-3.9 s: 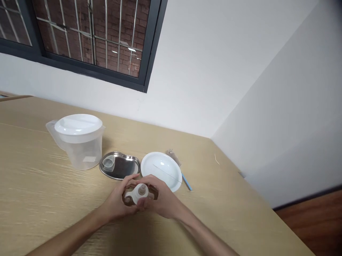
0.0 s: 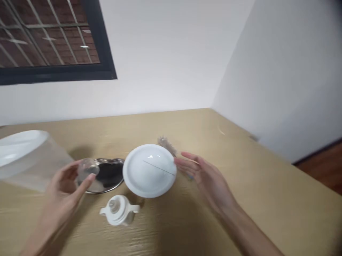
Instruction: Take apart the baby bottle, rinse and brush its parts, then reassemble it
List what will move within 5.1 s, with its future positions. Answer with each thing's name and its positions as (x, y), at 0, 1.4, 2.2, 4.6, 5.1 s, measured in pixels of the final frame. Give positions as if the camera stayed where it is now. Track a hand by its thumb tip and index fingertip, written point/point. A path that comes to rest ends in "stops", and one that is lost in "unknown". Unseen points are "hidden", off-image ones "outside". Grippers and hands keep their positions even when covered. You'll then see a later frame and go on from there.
clear bottle cap: (88, 171) (115, 209) (116, 207) (109, 213) (109, 211)
left hand: (92, 175)/(82, 164) (114, 229)/(118, 194) (112, 226)/(118, 195) unknown
right hand: (199, 156)/(184, 154) (196, 156)/(184, 159) (188, 163)/(184, 163) (105, 230)/(111, 207) (107, 221)/(114, 201)

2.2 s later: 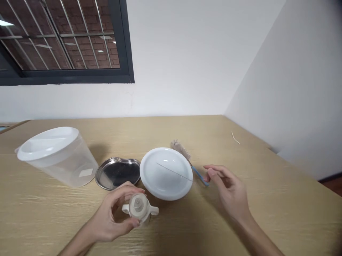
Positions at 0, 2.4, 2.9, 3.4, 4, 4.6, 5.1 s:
baby bottle body with white handles: (142, 214) hidden hidden hidden (130, 212) (131, 206) (138, 213)
clear bottle cap: (138, 205) (132, 210) (129, 208) (127, 205) (128, 209) (130, 202) (162, 162)
right hand: (209, 170)/(204, 169) (130, 225)/(135, 204) (129, 217)/(135, 199) (120, 211)/(132, 202) (120, 208)/(131, 203) (122, 216)/(134, 199) (151, 167)/(156, 157)

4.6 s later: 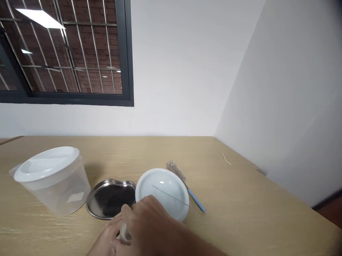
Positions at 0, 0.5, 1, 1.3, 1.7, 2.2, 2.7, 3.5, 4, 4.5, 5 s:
baby bottle body with white handles: (125, 238) (133, 246) (132, 248) (132, 248) (132, 248) (127, 245) (125, 244) (124, 244) (125, 243) (128, 248) (129, 247)
clear bottle cap: (126, 231) (160, 183) (155, 196) (158, 197) (161, 198) (165, 199) stops
white screw ring: hidden (131, 236) (131, 236) (131, 236) (131, 236) (130, 236) (130, 235) (127, 237) (129, 235) (129, 239) (132, 225)
clear silicone nipple: hidden (130, 230) (130, 230) (130, 230) (130, 230) (131, 230) (131, 231) (129, 233) (130, 232) (130, 234) (134, 219)
left hand: (135, 237)/(135, 239) outside/(139, 208) (121, 255)/(129, 211) (112, 223)/(118, 222) (104, 222)/(101, 239) (133, 255)/(134, 229) (122, 251)/(128, 235) outside/(131, 234) outside/(133, 230) outside/(133, 230) outside/(131, 233)
right hand: (115, 250)/(130, 228) (149, 188)/(154, 179) (155, 206)/(156, 198) (151, 206)/(156, 195) (141, 194)/(149, 201) outside/(135, 229) outside/(127, 234) (126, 255)/(121, 230) (122, 252)/(122, 228) outside/(121, 230) (135, 235)/(130, 224)

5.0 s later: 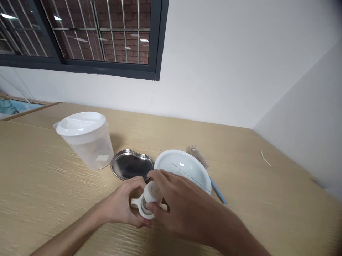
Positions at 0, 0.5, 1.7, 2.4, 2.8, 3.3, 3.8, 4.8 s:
white screw ring: (152, 193) (155, 185) (157, 181) (209, 153) (271, 150) (313, 151) (229, 149) (176, 155)
clear silicone nipple: (154, 189) (162, 178) hidden hidden hidden hidden (244, 143) (185, 155)
clear straw with round disc: hidden (149, 204) (150, 193) (134, 197) (165, 165) (178, 163) (181, 173) (181, 173)
left hand: (147, 224)/(148, 198) (144, 232)/(150, 184) (152, 204)/(137, 208) (145, 194)/(132, 211) (170, 176)/(158, 173) (183, 165)/(171, 161) (173, 132)/(162, 148) (180, 163)/(180, 152)
right hand: (156, 203)/(151, 193) (151, 188)/(148, 177) (152, 165)/(169, 187) (213, 130)/(220, 163) (316, 117)/(297, 166) unknown

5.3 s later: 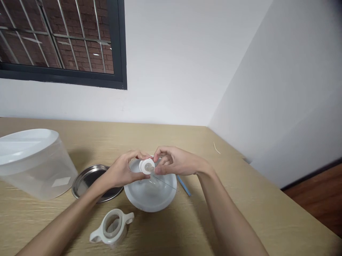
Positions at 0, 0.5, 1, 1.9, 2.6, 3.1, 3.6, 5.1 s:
white screw ring: (147, 166) (143, 168) (144, 165) (142, 164) (142, 163) (143, 162) (136, 179) (140, 181)
clear silicone nipple: (150, 168) (146, 168) (147, 165) (146, 163) (146, 163) (154, 160) (164, 155) (161, 175)
left hand: (150, 175)/(146, 164) (147, 176)/(143, 164) (148, 174)/(142, 165) (148, 172)/(140, 165) (147, 172)/(140, 161) (145, 172)/(141, 163) (140, 189)/(139, 177) (87, 207)/(98, 196)
right hand: (155, 173)/(155, 162) (144, 172)/(149, 168) (149, 170)/(150, 162) (144, 166)/(143, 162) (144, 165)/(147, 155) (152, 153)/(151, 156) (161, 143)/(165, 156) (183, 177)/(187, 184)

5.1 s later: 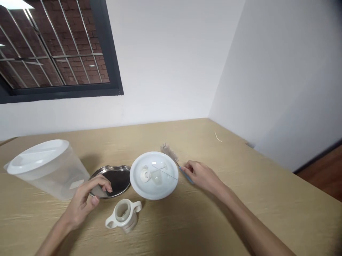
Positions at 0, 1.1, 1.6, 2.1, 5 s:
clear pitcher with white lid: (49, 169) (49, 169) (48, 172) (30, 199) (118, 213)
left hand: (99, 197)/(109, 190) outside (11, 155)/(26, 167) outside (84, 199)/(62, 193)
right hand: (184, 167)/(189, 174) (185, 163)/(190, 172) (188, 161)/(192, 169) (188, 162)/(191, 170) (191, 158)/(198, 174)

